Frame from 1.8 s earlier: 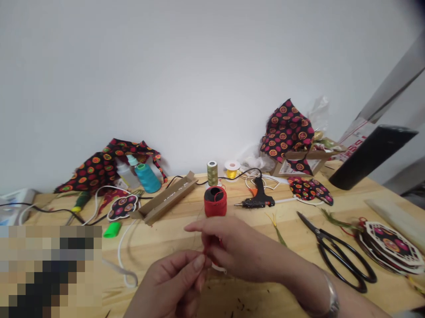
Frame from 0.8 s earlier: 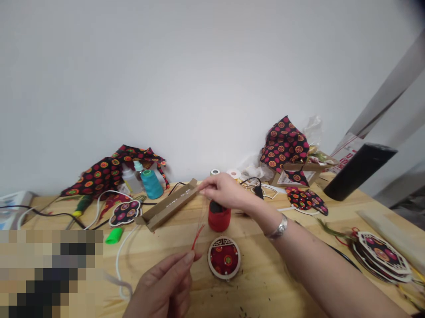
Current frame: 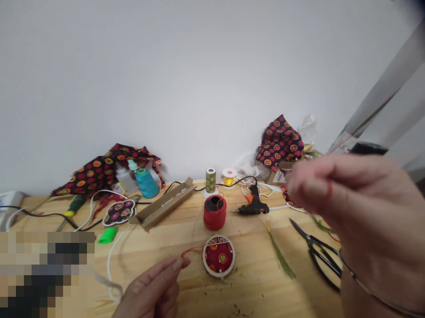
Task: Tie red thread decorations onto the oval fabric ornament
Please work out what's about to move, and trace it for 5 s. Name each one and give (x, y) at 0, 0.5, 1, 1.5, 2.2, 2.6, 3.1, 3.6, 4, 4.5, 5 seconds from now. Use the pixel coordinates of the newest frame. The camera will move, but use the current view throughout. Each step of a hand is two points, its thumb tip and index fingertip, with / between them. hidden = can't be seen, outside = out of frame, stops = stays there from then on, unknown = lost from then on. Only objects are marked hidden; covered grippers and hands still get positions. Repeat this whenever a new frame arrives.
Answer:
black scissors: (317, 248) (317, 248) (317, 248) (317, 248) (317, 248) (317, 248) (316, 248) (317, 247) (331, 264) (251, 252) (251, 251)
red thread spool: (214, 213) (211, 208) (203, 198) stops
short red thread bundle: (186, 254) (197, 258) (208, 263) (220, 268) (227, 276) (226, 277) (207, 258) (205, 254) (209, 255) (216, 264) (218, 267)
long thin red thread strand: (195, 231) (194, 240) (193, 234) (204, 236) stops
right hand: (285, 185)/(280, 193) (218, 222)/(212, 228) (216, 217)/(208, 216) (236, 246)/(223, 232) (231, 271)/(232, 280) (229, 262)/(230, 274) (332, 252)/(323, 247) (335, 261)/(329, 259) (296, 283)/(308, 279) (222, 265)/(232, 263) (222, 265)/(235, 261)

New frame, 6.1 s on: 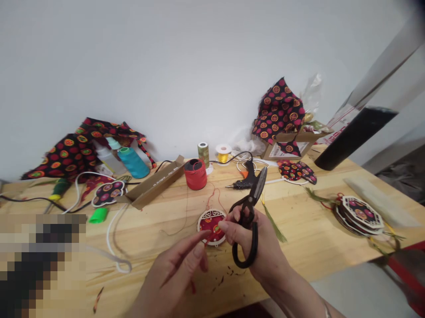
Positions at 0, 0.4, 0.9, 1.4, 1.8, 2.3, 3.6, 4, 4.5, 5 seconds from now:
black scissors: (248, 215) (254, 212) (242, 225) (241, 227) (237, 229) (243, 232) (228, 255) (226, 254) (223, 274) (247, 281)
short red thread bundle: (212, 233) (215, 234) (209, 257) (214, 241) (210, 241) (205, 251) (197, 251) (197, 254) (184, 248) (197, 248)
left hand: (205, 244)/(209, 231) (204, 246)/(210, 233) (189, 236)/(198, 218) (211, 246)/(217, 231) (209, 255)/(217, 240) (203, 247)/(209, 243) (203, 241)/(206, 234) (203, 242)/(211, 231) (187, 228)/(185, 224) (200, 237)/(203, 244)
right hand: (220, 224)/(234, 223) (227, 220)/(240, 219) (214, 239)/(229, 237) (214, 241)/(225, 238) (212, 243)/(222, 239) (220, 263)/(234, 245) (226, 288)/(241, 279) (219, 287)/(241, 283) (232, 314)/(248, 302) (259, 305)/(256, 292)

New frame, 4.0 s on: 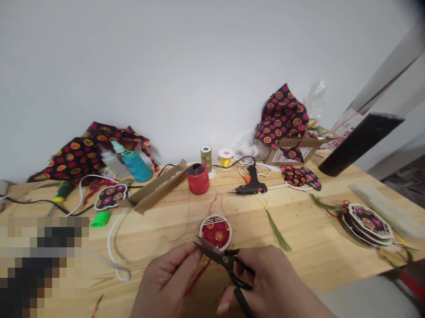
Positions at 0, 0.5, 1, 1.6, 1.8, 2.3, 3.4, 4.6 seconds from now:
black scissors: (229, 263) (226, 285) (252, 293) (316, 230) stops
short red thread bundle: (200, 263) (186, 257) (200, 256) (197, 251) (202, 247) (205, 260) (191, 259) (216, 231)
left hand: (206, 250)/(214, 239) (190, 236)/(188, 231) (203, 245)/(206, 252) (201, 237)/(207, 240) (204, 240)/(211, 240) (211, 248)/(211, 287) (193, 248)/(196, 257) (217, 226)/(225, 232)
right hand: (222, 299)/(245, 295) outside/(253, 317) outside/(261, 306) (316, 220)/(316, 225) (255, 229)/(248, 221) (202, 265)/(199, 251) (220, 253)/(207, 257) (230, 230)/(225, 235)

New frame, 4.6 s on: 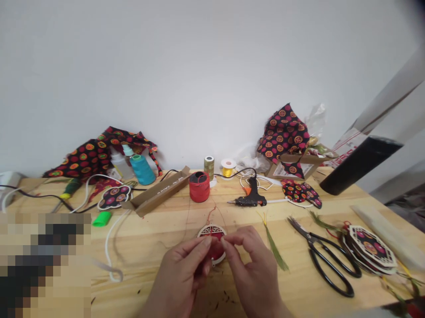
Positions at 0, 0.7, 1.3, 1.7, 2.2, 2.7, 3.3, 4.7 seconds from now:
short red thread bundle: (214, 240) (213, 246) (217, 243) (218, 242) (219, 247) (219, 249) (221, 255) (224, 231)
left hand: (215, 236)/(223, 243) (215, 236)/(221, 243) (216, 238)/(218, 247) (219, 244)/(223, 249) (220, 249)/(228, 253) (222, 252)/(225, 270) (225, 255)/(217, 287) (225, 233)/(231, 247)
right hand: (227, 241)/(222, 246) (222, 258)/(215, 263) (233, 246)/(223, 248) (225, 239)/(223, 245) (222, 244)/(221, 251) (222, 241)/(222, 252) (220, 252)/(218, 248) (225, 227)/(230, 232)

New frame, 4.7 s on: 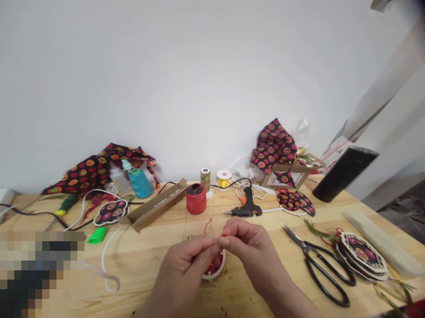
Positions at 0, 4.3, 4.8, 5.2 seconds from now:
short red thread bundle: (220, 243) (193, 274) (200, 279) (196, 279)
left hand: (221, 244)/(227, 258) (199, 256)/(200, 262) (205, 263)/(203, 274) (201, 265)/(202, 274)
right hand: (220, 239)/(225, 243) outside (324, 264)/(316, 250) (320, 264)/(318, 248)

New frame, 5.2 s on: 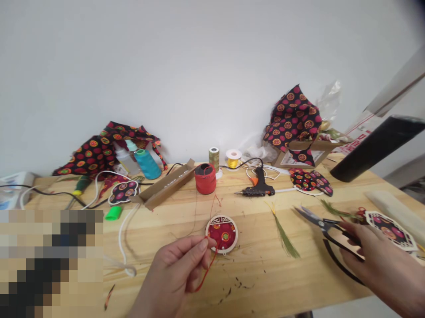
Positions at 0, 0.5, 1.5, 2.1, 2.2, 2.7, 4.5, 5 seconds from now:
black scissors: (332, 233) (252, 266) (240, 263) (245, 260) (245, 260) (307, 235) (325, 237) (325, 237)
short red thread bundle: (210, 254) (210, 250) (209, 254) (208, 247) (206, 246) (205, 232) hidden hidden
long thin red thread strand: (195, 215) (195, 215) (195, 215) (195, 215) (195, 215) (195, 215) (211, 107) hidden
left hand: (214, 242)/(215, 250) (212, 245)/(214, 260) (210, 253)/(209, 279) (209, 247)/(213, 263) (202, 244)/(214, 243) (207, 235)/(212, 240) unknown
right hand: (336, 241)/(334, 226) (254, 302)/(266, 286) (238, 308)/(255, 292) (240, 300)/(262, 293) (242, 304)/(265, 294) (304, 246)/(308, 245) (223, 26)/(230, 43) unknown

